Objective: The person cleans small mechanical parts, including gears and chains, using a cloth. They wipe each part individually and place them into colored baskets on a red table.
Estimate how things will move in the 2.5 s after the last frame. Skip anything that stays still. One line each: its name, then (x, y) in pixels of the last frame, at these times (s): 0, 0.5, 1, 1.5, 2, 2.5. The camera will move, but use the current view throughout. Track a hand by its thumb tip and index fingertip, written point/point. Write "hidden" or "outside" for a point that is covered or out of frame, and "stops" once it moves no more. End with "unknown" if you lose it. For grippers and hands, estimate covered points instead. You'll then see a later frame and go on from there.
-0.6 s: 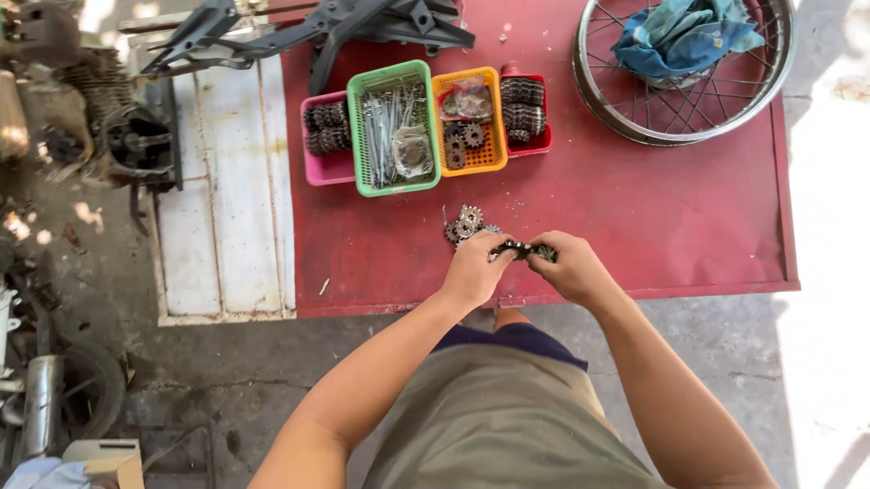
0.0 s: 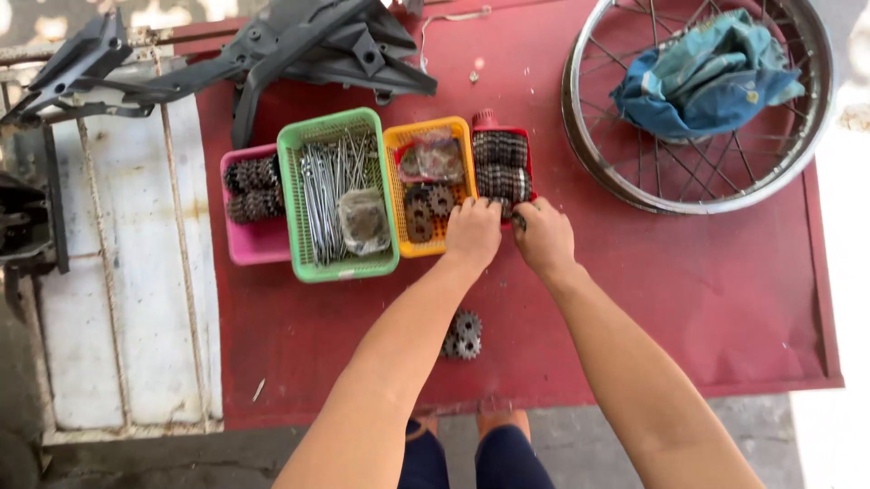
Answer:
small dark sprocket: (503, 209) (493, 206) (467, 217) stops
small dark greenish rag: (519, 220) (493, 261) (468, 300) (467, 316) (466, 325) (465, 335)
left hand: (490, 217)/(494, 213) (477, 211)/(481, 202) (453, 314)/(450, 306) (409, 328)/(404, 313) (418, 322)/(413, 309) (437, 331)/(438, 330)
right hand: (516, 224)/(517, 216) (507, 212)/(506, 207) (458, 301)/(463, 295) (465, 328)/(471, 316) (435, 323)/(441, 291) (456, 352)/(463, 336)

